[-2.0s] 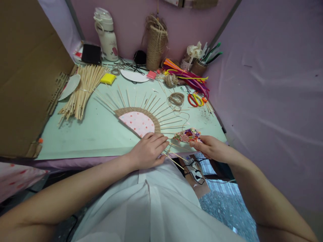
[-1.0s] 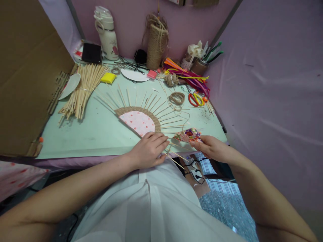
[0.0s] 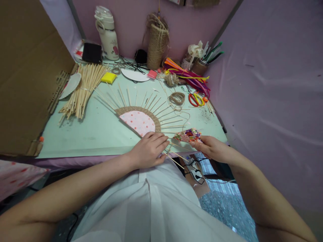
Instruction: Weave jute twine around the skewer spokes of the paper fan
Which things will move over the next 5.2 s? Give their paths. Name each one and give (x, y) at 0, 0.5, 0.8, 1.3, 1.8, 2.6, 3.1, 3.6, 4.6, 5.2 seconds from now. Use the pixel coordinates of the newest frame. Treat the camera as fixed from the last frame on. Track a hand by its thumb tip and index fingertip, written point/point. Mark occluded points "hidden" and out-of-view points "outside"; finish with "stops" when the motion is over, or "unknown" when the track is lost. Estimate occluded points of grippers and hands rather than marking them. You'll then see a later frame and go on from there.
floral hot glue gun: (189, 136) (190, 136) (190, 136) (190, 136) (202, 130) (210, 123) stops
jute twine strand: (182, 122) (182, 122) (182, 122) (182, 122) (182, 122) (184, 132) (179, 134) (172, 134) (170, 136) (171, 141)
left hand: (166, 153)/(170, 143) (166, 154)/(170, 143) (166, 154)/(170, 143) (166, 154)/(170, 143) (166, 153)/(170, 143) (166, 147)/(170, 142) (163, 150)/(171, 144) (163, 154)/(174, 149) (163, 156)/(174, 150) (160, 155)/(165, 152)
right hand: (189, 142)/(194, 149) (189, 143)/(194, 149) (189, 143)/(193, 149) (189, 143)/(195, 150) (200, 137)/(206, 146) (198, 132)/(197, 131) (191, 139)/(189, 135) (179, 138)/(177, 140) (175, 141)/(175, 145) (186, 146)/(184, 144)

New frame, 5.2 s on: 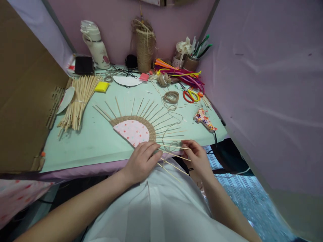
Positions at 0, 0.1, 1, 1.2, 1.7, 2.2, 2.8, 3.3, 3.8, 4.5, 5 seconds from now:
pink paper fan with skewer spokes: (138, 131) (138, 131) (139, 131) (139, 131) (137, 129) (135, 131) (130, 119) (128, 88) (98, 54) (126, 30) (103, 1)
jute twine strand: (169, 141) (169, 141) (171, 141) (171, 141) (166, 135) (171, 132) (179, 122) (190, 100) (176, 81) (158, 79) (156, 93)
left hand: (158, 157)/(162, 153) (157, 157)/(161, 154) (163, 156)/(167, 150) (165, 154)/(170, 146) (159, 153)/(168, 144) (156, 158)/(165, 150) (148, 145)/(163, 134) (121, 97)/(135, 75) outside unknown
right hand: (183, 145)/(182, 143) (184, 146)/(182, 144) (184, 149)/(182, 146) (185, 149)/(183, 146) (175, 144)/(175, 139) (181, 134)/(180, 131) (189, 123)/(190, 117) (203, 69)/(206, 62) (183, 30)/(185, 28) (178, 26)/(177, 24) (207, 76)/(210, 69)

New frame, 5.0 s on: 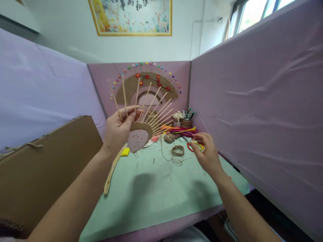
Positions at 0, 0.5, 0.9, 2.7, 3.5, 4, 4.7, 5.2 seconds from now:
pink paper fan with skewer spokes: (141, 136) (158, 156) (154, 180) (146, 167) (151, 149) stops
floral hot glue gun: (212, 168) (213, 167) (212, 166) (186, 182) (176, 157) stops
left hand: (137, 113)/(139, 109) (154, 162)/(159, 150) (170, 203)/(176, 192) (155, 176)/(166, 167) (153, 148)/(158, 144) stops
right hand: (192, 142)/(193, 137) (215, 175)/(218, 165) (211, 171)/(214, 165) (178, 181)/(177, 179) (171, 159)/(171, 159) stops

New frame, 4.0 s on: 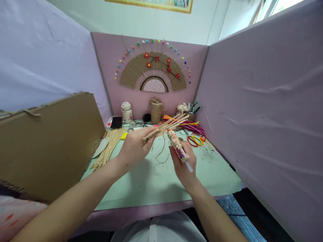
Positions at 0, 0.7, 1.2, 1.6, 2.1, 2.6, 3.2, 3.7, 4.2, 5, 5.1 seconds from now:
floral hot glue gun: (178, 146) (178, 146) (178, 146) (178, 146) (178, 146) (178, 146) (179, 146) (200, 154) (207, 160) stops
jute twine strand: (161, 152) (161, 152) (161, 152) (161, 152) (161, 152) (161, 152) (161, 152) (161, 152) (161, 152) (176, 152) (176, 152)
right hand: (172, 147)/(173, 148) (173, 148)/(173, 149) (173, 148)/(173, 150) (173, 148)/(173, 150) (173, 147)/(174, 152) (173, 148)/(174, 151) (174, 147)/(175, 151) (200, 158)/(202, 154) (166, 144)/(170, 138) (172, 131)/(170, 134) (172, 131)/(171, 135)

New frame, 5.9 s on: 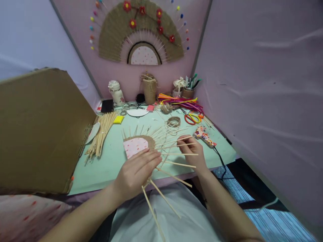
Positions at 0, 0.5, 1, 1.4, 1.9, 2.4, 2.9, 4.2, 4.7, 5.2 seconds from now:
pink paper fan with skewer spokes: (143, 147) (142, 154) (142, 155) (142, 156) (141, 156) (141, 156) (141, 156) (140, 151) stops
jute twine strand: (169, 146) (171, 160) (165, 158) (165, 159) (165, 159) (165, 159) (166, 160) (169, 159) stops
left hand: (150, 168)/(163, 160) (154, 181)/(164, 174) (153, 184)/(163, 178) (154, 183)/(163, 177) (154, 183)/(161, 177) (153, 183)/(161, 178) (153, 185)/(161, 177) (150, 176)/(157, 169) stops
right hand: (178, 140)/(178, 141) (197, 158)/(192, 150) (167, 166)/(167, 168) (168, 167)/(170, 171) (168, 165)/(168, 170) (167, 165)/(167, 169) (170, 164)/(169, 169) (170, 155)/(165, 155) (181, 155)/(178, 154) (192, 148)/(190, 146)

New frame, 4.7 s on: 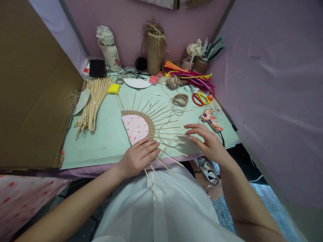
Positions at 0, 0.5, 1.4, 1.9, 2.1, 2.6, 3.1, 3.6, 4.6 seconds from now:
floral hot glue gun: (210, 120) (210, 120) (209, 117) (232, 115) (213, 127) (182, 132) stops
right hand: (190, 137)/(186, 136) (202, 131)/(199, 128) (207, 121)/(213, 117) (226, 121)/(221, 124) (211, 136)/(216, 142) (182, 141)/(187, 143) (182, 141)/(188, 143) (181, 142)/(189, 143) (181, 142)/(191, 144)

